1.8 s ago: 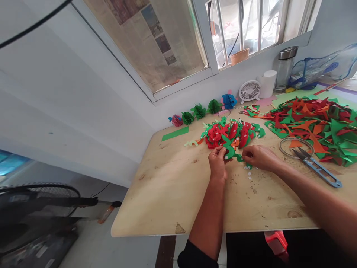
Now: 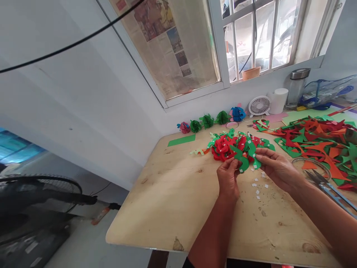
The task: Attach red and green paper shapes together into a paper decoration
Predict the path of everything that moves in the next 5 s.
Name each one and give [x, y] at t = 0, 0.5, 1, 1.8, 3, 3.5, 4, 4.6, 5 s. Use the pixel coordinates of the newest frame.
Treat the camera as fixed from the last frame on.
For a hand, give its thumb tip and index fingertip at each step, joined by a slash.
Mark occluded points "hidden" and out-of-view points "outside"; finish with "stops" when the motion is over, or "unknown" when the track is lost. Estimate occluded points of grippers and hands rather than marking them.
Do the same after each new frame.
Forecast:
left hand: [238, 160]/[236, 159] [241, 161]/[239, 160] [243, 161]/[241, 162] stops
right hand: [256, 156]/[255, 152] [252, 160]/[251, 156] stops

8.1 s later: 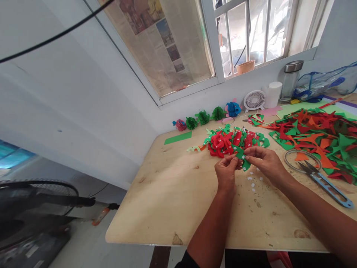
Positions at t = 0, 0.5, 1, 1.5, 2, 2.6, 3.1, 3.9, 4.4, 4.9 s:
green paper cutout: [242, 157] [240, 157] [241, 158] [245, 161] [246, 162] [244, 167] [243, 167] [243, 167] [247, 160] [246, 159]
left hand: [238, 156]/[238, 156] [236, 156]/[235, 157] [237, 158]/[237, 157] [241, 158]/[240, 159] [242, 158]/[241, 158] [242, 157]/[240, 159] [236, 155]/[234, 157] [234, 154]/[235, 157] [248, 159]/[246, 160] [251, 163]/[251, 166]
right hand: [244, 156]/[244, 154] [244, 156]/[243, 153] [244, 156]/[242, 155] [245, 155]/[244, 158] [245, 155]/[244, 159] [242, 159]/[241, 164] [241, 161]/[241, 166] [240, 162]/[242, 167] [245, 154]/[246, 157] [245, 154]/[246, 156]

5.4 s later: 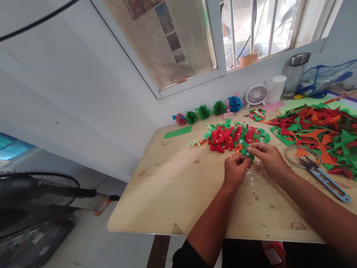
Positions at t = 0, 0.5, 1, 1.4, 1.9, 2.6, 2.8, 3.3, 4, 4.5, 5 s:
green paper cutout: [247, 151] [248, 148] [247, 146] [248, 145] [249, 145] [248, 146] [248, 148] [241, 152] [240, 160] stops
left hand: [253, 158]/[253, 163] [251, 157]/[249, 159] [251, 158]/[247, 154] [252, 157]/[247, 150] [247, 153]/[246, 151] [244, 153]/[244, 156] [245, 155]/[244, 157] [236, 149]/[236, 147] [236, 151]/[236, 151] [240, 155]/[243, 155] [241, 157]/[245, 157]
right hand: [245, 148]/[248, 150] [249, 146]/[250, 147] [248, 146]/[250, 148] [250, 145]/[251, 148] [250, 145]/[251, 147] [250, 146]/[251, 147] [250, 147]/[251, 147] [243, 153]/[243, 156] [245, 151]/[242, 149] [243, 153]/[241, 153] [244, 154]/[241, 155]

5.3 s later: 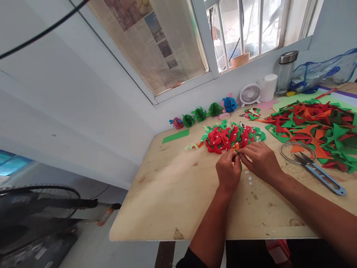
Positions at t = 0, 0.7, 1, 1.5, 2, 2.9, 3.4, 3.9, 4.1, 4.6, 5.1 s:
left hand: [238, 158]/[242, 158] [233, 150]/[232, 153] [230, 149]/[230, 151] [235, 152]/[234, 152] [233, 151]/[232, 153] [236, 152]/[234, 152] stops

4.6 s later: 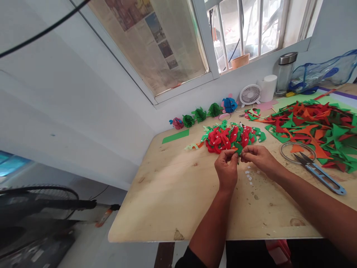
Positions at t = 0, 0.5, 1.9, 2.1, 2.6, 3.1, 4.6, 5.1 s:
right hand: [241, 155]/[242, 158] [238, 155]/[240, 158] [240, 151]/[240, 152] [239, 153]/[239, 154] [240, 150]/[241, 154] [241, 152]/[239, 154] [248, 148]/[245, 149] [247, 151]/[244, 155]

